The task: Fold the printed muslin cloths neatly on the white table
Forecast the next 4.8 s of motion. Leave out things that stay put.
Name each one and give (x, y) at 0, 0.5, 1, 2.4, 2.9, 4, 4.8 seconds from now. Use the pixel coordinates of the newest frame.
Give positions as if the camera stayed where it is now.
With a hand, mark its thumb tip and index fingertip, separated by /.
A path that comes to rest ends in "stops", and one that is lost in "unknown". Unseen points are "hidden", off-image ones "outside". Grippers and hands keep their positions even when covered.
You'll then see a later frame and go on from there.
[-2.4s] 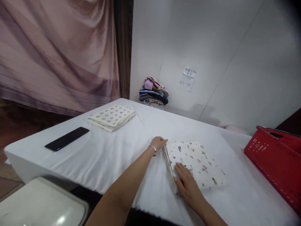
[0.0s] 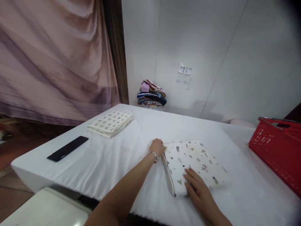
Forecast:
folded white muslin cloth with mixed small prints: (194, 165) (194, 165) (193, 165) (207, 171) (208, 169) stops
left hand: (165, 147)/(163, 144) (165, 147)/(164, 145) (163, 144)/(164, 143) (181, 163)/(179, 163) (176, 165)/(177, 161) (176, 166)/(178, 166) (178, 164)/(180, 167)
right hand: (187, 185)/(183, 175) (187, 185)/(183, 175) (192, 180)/(188, 172) (209, 152)/(207, 147) (183, 172)/(182, 167) (182, 166)/(180, 168) (185, 167)/(183, 170)

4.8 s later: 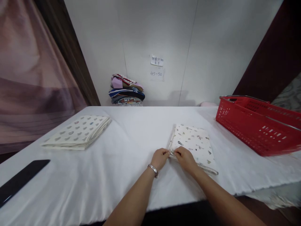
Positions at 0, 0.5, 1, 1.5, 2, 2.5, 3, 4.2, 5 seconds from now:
left hand: (169, 153)/(171, 154) (169, 153)/(171, 155) (168, 152)/(167, 155) (170, 156)/(168, 157) (169, 153)/(169, 156) (171, 155)/(169, 157) (172, 155)/(171, 155) (167, 153)/(168, 155) (169, 153)/(167, 149)

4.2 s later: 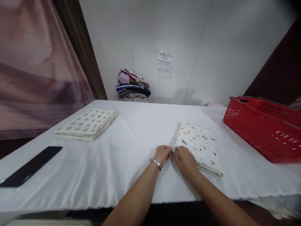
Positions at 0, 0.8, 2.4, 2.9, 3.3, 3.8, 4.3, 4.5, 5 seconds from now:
left hand: (172, 151)/(173, 153) (174, 151)/(172, 147) (175, 151)/(173, 146) (174, 151)/(173, 146) (173, 152)/(173, 147) (176, 151)/(174, 146) (174, 153)/(173, 150) (173, 153)/(175, 149) (173, 152)/(176, 147)
right hand: (177, 155)/(175, 151) (180, 151)/(179, 150) (186, 140)/(180, 139) (182, 139)/(177, 141) (182, 137)/(178, 139) (181, 139)/(178, 141) (180, 140)/(175, 143) (181, 140)/(173, 140) (178, 135)/(178, 129)

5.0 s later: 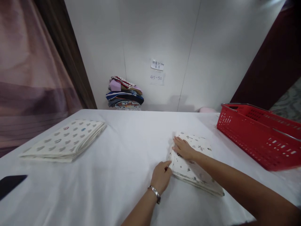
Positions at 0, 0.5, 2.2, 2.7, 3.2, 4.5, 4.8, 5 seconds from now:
folded white muslin cloth with mixed small prints: (195, 162) (193, 161) (195, 158) (195, 160) (156, 154) stops
right hand: (173, 148)/(173, 139) (181, 142)/(182, 135) (212, 167)/(208, 166) (207, 163)/(203, 159) (168, 154)/(168, 146) (138, 172)/(133, 169) stops

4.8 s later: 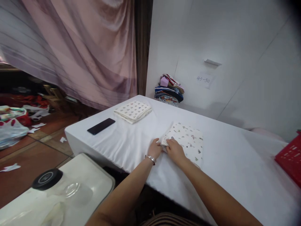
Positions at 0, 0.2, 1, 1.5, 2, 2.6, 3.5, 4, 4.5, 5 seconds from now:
left hand: (163, 149)/(159, 139) (164, 147)/(160, 139) (163, 145)/(163, 144) (161, 146)/(163, 144) (162, 145)/(164, 143) (161, 146)/(163, 143) stops

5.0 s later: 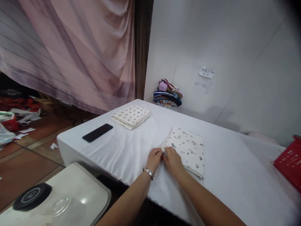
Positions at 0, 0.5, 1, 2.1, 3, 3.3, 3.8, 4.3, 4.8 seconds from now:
folded white muslin cloth with mixed small prints: (186, 150) (185, 149) (186, 149) (187, 149) (185, 150) (185, 149) (184, 150) (184, 149) (178, 154)
left hand: (162, 152)/(163, 153) (165, 154)/(162, 148) (162, 150)/(161, 146) (163, 151)/(162, 151) (163, 153)/(162, 147) (163, 152)/(159, 145) (166, 148)/(160, 146) (165, 147)/(162, 143) (157, 147)/(155, 143)
right hand: (165, 154)/(164, 152) (169, 150)/(167, 149) (169, 150)/(168, 149) (173, 149)/(171, 145) (170, 153)/(165, 151) (168, 154)/(164, 151) (170, 164)/(165, 156) (197, 177)/(189, 166) (191, 158)/(186, 153)

